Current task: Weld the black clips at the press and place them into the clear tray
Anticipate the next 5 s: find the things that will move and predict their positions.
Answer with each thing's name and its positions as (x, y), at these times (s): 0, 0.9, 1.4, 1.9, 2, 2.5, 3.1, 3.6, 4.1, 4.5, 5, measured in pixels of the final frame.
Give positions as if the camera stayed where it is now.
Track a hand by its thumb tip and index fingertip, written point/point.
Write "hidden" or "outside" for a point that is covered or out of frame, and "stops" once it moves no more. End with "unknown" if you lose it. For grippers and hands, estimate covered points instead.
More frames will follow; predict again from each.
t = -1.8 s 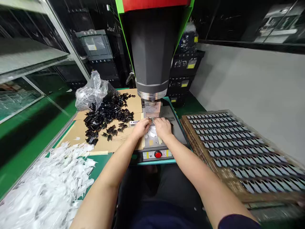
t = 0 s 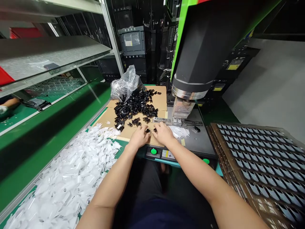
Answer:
black clip: (148, 130) (167, 122) (176, 123) (176, 121) (176, 121) (176, 121) (176, 121) (176, 121) (176, 121) (175, 119) (181, 145)
black clip: (155, 130) (183, 123) (181, 123) (181, 122) (181, 122) (181, 122) (181, 122) (181, 122) (180, 122) (181, 120) (184, 146)
left hand: (149, 132)/(148, 127) (168, 124)/(168, 122) (178, 126)/(178, 121) (154, 153)/(161, 137) (154, 153)/(162, 137) (163, 150)/(162, 134) (180, 143)/(174, 130) (180, 144)/(180, 134) (176, 125)/(174, 119) (179, 121)/(178, 119) (184, 151)/(179, 143)
right hand: (154, 131)/(155, 128) (183, 123)/(181, 120) (182, 127)/(178, 120) (208, 162)/(202, 148) (209, 163)/(202, 148) (199, 151)/(197, 142) (184, 143)/(183, 133) (184, 143)/(183, 133) (183, 127)/(183, 120) (182, 120)/(181, 120) (183, 150)/(183, 142)

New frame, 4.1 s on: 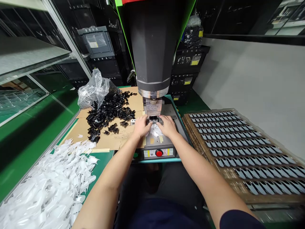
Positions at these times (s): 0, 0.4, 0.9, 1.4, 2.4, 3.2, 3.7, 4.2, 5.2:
black clip: (151, 118) (150, 117) (155, 142) (156, 145) (155, 149) (157, 150) (158, 149) (159, 150) hidden
black clip: (155, 118) (156, 116) (159, 141) (160, 144) (163, 148) (161, 150) (162, 150) (167, 153) (239, 179)
left hand: (152, 123)/(150, 117) (153, 118)/(153, 117) (158, 147)/(154, 140) (159, 150)/(156, 143) (154, 148)/(158, 147) (158, 152)/(157, 150) (159, 153)/(157, 151) (160, 154)/(158, 152) (165, 166)/(164, 162)
right hand: (158, 123)/(157, 116) (156, 117)/(156, 117) (159, 145)/(158, 138) (159, 148)/(160, 141) (165, 149)/(164, 140) (159, 153)/(161, 151) (160, 152)/(162, 151) (161, 152)/(162, 150) (236, 178)/(239, 177)

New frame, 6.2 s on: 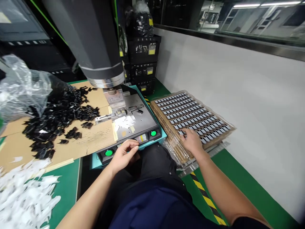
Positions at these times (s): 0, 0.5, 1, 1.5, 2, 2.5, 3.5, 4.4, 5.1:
black clip: hidden hidden hidden hidden hidden hidden hidden (85, 137) (93, 133)
black clip: hidden hidden hidden hidden hidden hidden hidden (92, 134) (126, 108)
left hand: (137, 147)/(138, 145) (124, 131)/(125, 127) (126, 128)/(129, 126) (114, 116)/(116, 114) (118, 112)/(121, 111) (119, 117)/(122, 112) (81, 135)/(81, 132) (85, 140)/(80, 139) (95, 133)/(93, 131)
right hand: (182, 134)/(182, 130) (134, 122)/(132, 119) (137, 120)/(135, 118) (131, 111)/(128, 110) (124, 111)/(120, 109) (126, 115)/(119, 108) (110, 121)/(105, 117) (93, 136)/(90, 133) (125, 109)/(125, 108)

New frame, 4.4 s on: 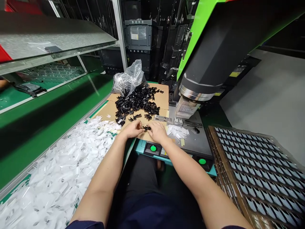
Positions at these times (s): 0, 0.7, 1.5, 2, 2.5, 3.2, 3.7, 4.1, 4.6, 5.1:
black clip: (144, 128) (150, 128) (174, 121) (178, 121) (178, 120) hidden hidden (176, 123) (177, 120) (180, 134)
black clip: (149, 128) (184, 123) (182, 121) (182, 122) (182, 121) hidden hidden (181, 125) (182, 122) (186, 135)
left hand: (144, 130)/(141, 127) (153, 130)/(151, 126) (175, 123)/(176, 121) (178, 126)/(178, 119) (153, 149)/(160, 136) (167, 146)/(166, 132) (180, 143)/(175, 130) (176, 127)/(173, 118) (181, 124)/(179, 121) (184, 139)/(180, 133)
right hand: (149, 130)/(148, 127) (184, 124)/(184, 122) (185, 128)/(181, 121) (186, 128)/(183, 120) (203, 161)/(204, 148) (194, 147)/(193, 138) (182, 141)/(181, 131) (186, 130)/(189, 121) (180, 123)/(183, 118) (185, 139)/(185, 133)

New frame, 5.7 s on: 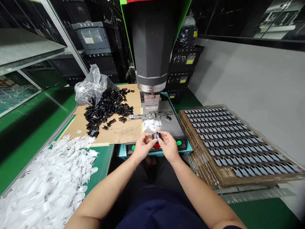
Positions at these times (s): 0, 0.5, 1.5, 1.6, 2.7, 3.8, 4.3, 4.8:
black clip: (154, 136) (154, 138) (154, 139) (154, 139) (153, 139) (134, 123) hidden hidden
black clip: (168, 118) (168, 118) (168, 118) (168, 118) (168, 118) (168, 116) (171, 115) (153, 138)
left hand: (157, 139)/(154, 136) (154, 138)/(155, 133) (153, 139)/(155, 133) (153, 139)/(156, 134) (153, 139)/(155, 134) (139, 119)/(138, 115) unknown
right hand: (157, 138)/(158, 132) (164, 136)/(161, 131) (163, 139)/(165, 137) (163, 139)/(166, 138) (164, 144)/(165, 144) (167, 120)/(167, 117) (168, 117)/(169, 113) (157, 136)/(156, 141)

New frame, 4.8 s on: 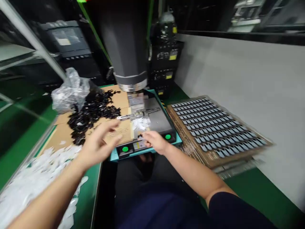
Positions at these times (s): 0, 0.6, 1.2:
black clip: (141, 135) (171, 157) (214, 159)
left hand: (132, 142)/(129, 128) (164, 157)/(162, 151) (165, 165)/(165, 163)
right hand: (144, 133)/(145, 138) (166, 158)/(166, 155) (211, 159)/(215, 159)

